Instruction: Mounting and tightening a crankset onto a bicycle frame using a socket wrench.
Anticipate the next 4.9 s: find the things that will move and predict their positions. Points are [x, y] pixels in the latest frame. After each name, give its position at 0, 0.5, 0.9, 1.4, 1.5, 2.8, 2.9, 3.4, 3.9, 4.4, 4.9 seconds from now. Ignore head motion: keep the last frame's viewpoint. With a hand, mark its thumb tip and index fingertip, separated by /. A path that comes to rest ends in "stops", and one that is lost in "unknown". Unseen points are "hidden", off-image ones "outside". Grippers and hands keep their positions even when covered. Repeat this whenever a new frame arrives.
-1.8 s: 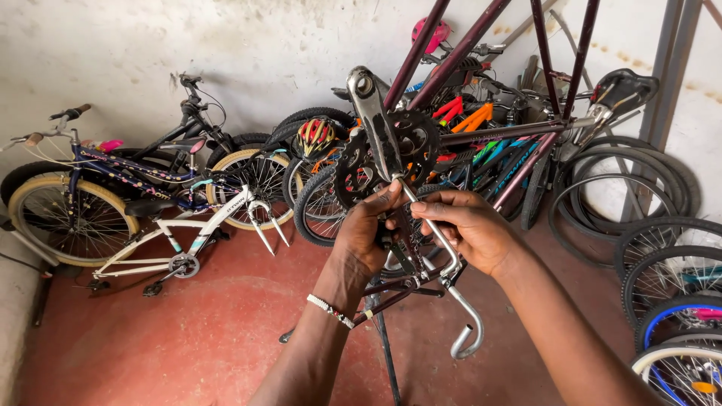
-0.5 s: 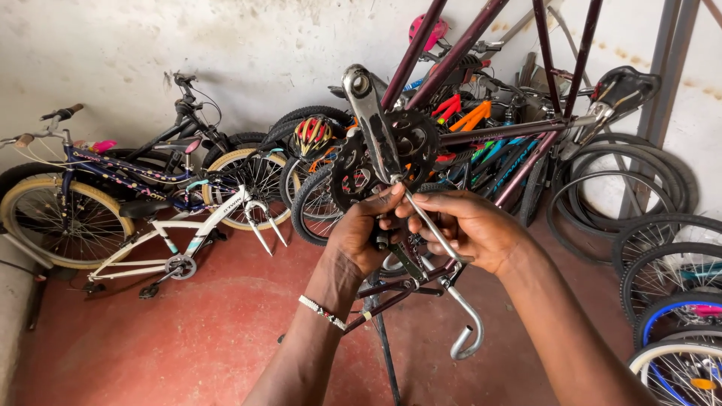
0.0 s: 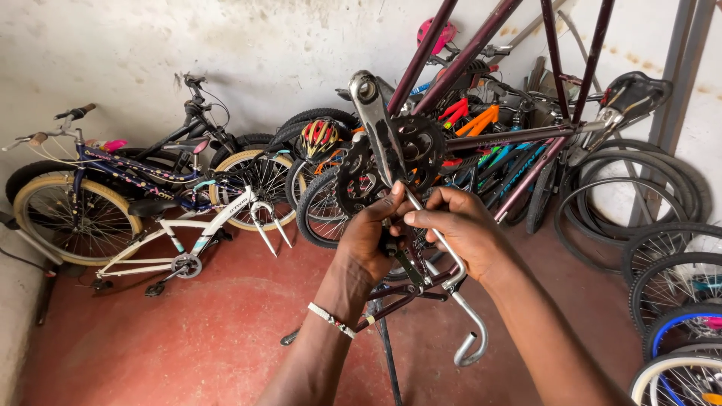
silver L-shaped socket wrench: [438, 235] [432, 232] [437, 235] [423, 246] [423, 247] [461, 242] [465, 248] [460, 245] [465, 244] [483, 239] [482, 244]
black and silver crank puller tool: [398, 251] [404, 251] [402, 256] [398, 255] [398, 256] [407, 270] [411, 272] [410, 277] [406, 276] [405, 280] [405, 282]
left hand: [403, 187]/[407, 200] [405, 189]/[418, 186] [401, 193]/[413, 194] [401, 193]/[414, 198] [401, 195]/[414, 194] [425, 211]/[432, 216] [427, 212]/[434, 223] [429, 220]/[436, 225] [426, 225]/[430, 212] [428, 222]/[431, 221] [426, 222]/[430, 226]
right hand: [407, 218]/[423, 220] [418, 207]/[413, 225] [416, 216]/[422, 229] [408, 239]/[414, 245] [409, 241]/[416, 247] [431, 225]/[436, 217] [431, 224]/[437, 218] [431, 226]/[437, 222] [432, 229]/[436, 225] [440, 226]/[443, 219] [439, 227]/[441, 217]

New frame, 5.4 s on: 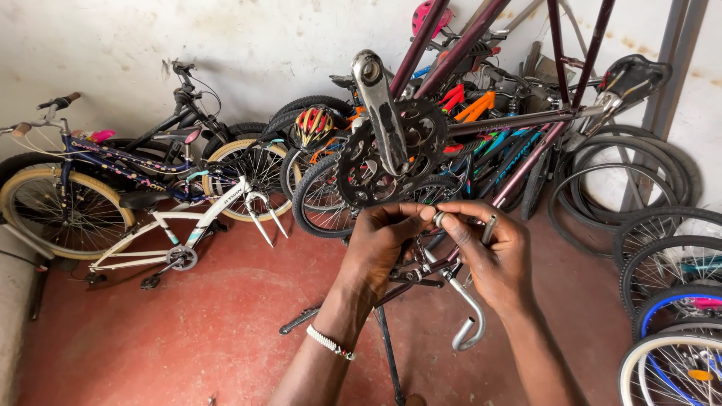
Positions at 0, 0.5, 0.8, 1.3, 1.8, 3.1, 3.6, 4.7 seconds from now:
silver L-shaped socket wrench: [487, 231] [489, 231] [492, 226] [477, 240] [453, 252] [445, 234] [441, 228] [469, 314]
black and silver crank puller tool: [404, 254] hidden hidden hidden hidden hidden hidden [396, 318]
small crank bolt: [439, 218] [442, 212] [437, 210] [432, 214] [420, 214] [412, 210] [395, 202] [444, 279]
left hand: [434, 211]/[433, 210] [448, 219]/[434, 200] [442, 220]/[432, 201] [431, 221]/[427, 208] [415, 215]/[424, 209] [408, 215]/[415, 208] [387, 208]/[393, 200] [387, 259]/[431, 273]
right hand: [447, 222]/[445, 210] [450, 217]/[449, 206] [447, 216]/[444, 208] [442, 219]/[439, 217] [424, 226]/[430, 228] [413, 219]/[407, 220] [403, 208]/[392, 214] [440, 292]/[451, 271]

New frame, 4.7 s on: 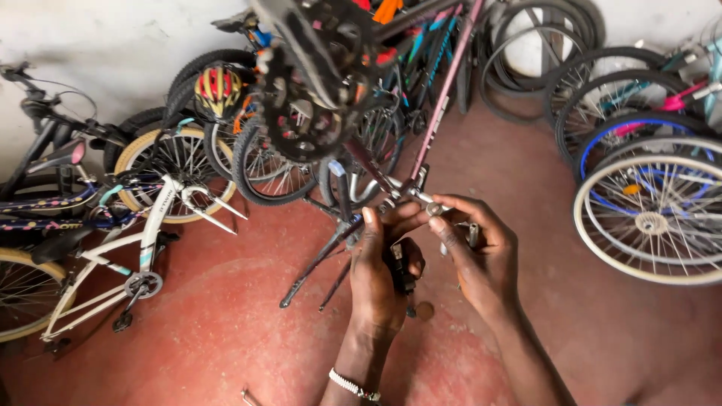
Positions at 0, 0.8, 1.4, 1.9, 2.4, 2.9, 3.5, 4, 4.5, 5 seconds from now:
silver L-shaped socket wrench: [472, 233] outside outside outside hidden hidden hidden hidden hidden hidden
black and silver crank puller tool: [399, 268] outside outside outside outside outside [561, 316] [435, 208] [412, 162] [414, 164]
small crank bolt: [433, 209] outside hidden hidden hidden hidden hidden hidden hidden hidden
left hand: [367, 212]/[417, 208] outside outside outside outside outside [550, 318]/[537, 312] [427, 227]/[420, 220] [412, 182]/[399, 166] [408, 175]/[409, 179]
right hand: [434, 223]/[438, 197] outside outside outside outside outside [577, 342]/[564, 348] [452, 230]/[440, 229] [436, 180]/[420, 179] [449, 180]/[433, 180]

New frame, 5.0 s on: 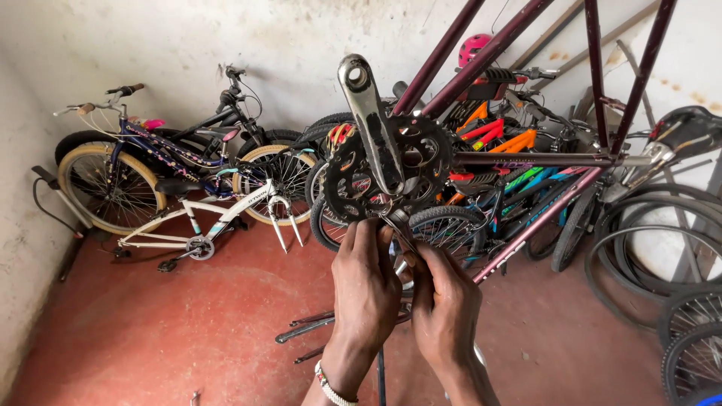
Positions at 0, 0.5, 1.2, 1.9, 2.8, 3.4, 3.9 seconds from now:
black and silver crank puller tool: [397, 229] [377, 249] [384, 249] [357, 239] [408, 206] [404, 195] [407, 200]
left hand: [384, 233]/[387, 240] [359, 238]/[365, 271] [379, 258]/[382, 259] [340, 250]/[344, 268] [381, 199]/[320, 135] [343, 177]/[334, 173] [333, 194]/[305, 181]
right hand: [423, 264]/[406, 252] [403, 282]/[388, 261] [390, 266]/[392, 243] [369, 263]/[372, 247] [411, 206]/[401, 195] [409, 186]/[401, 186] [412, 204]/[407, 197]

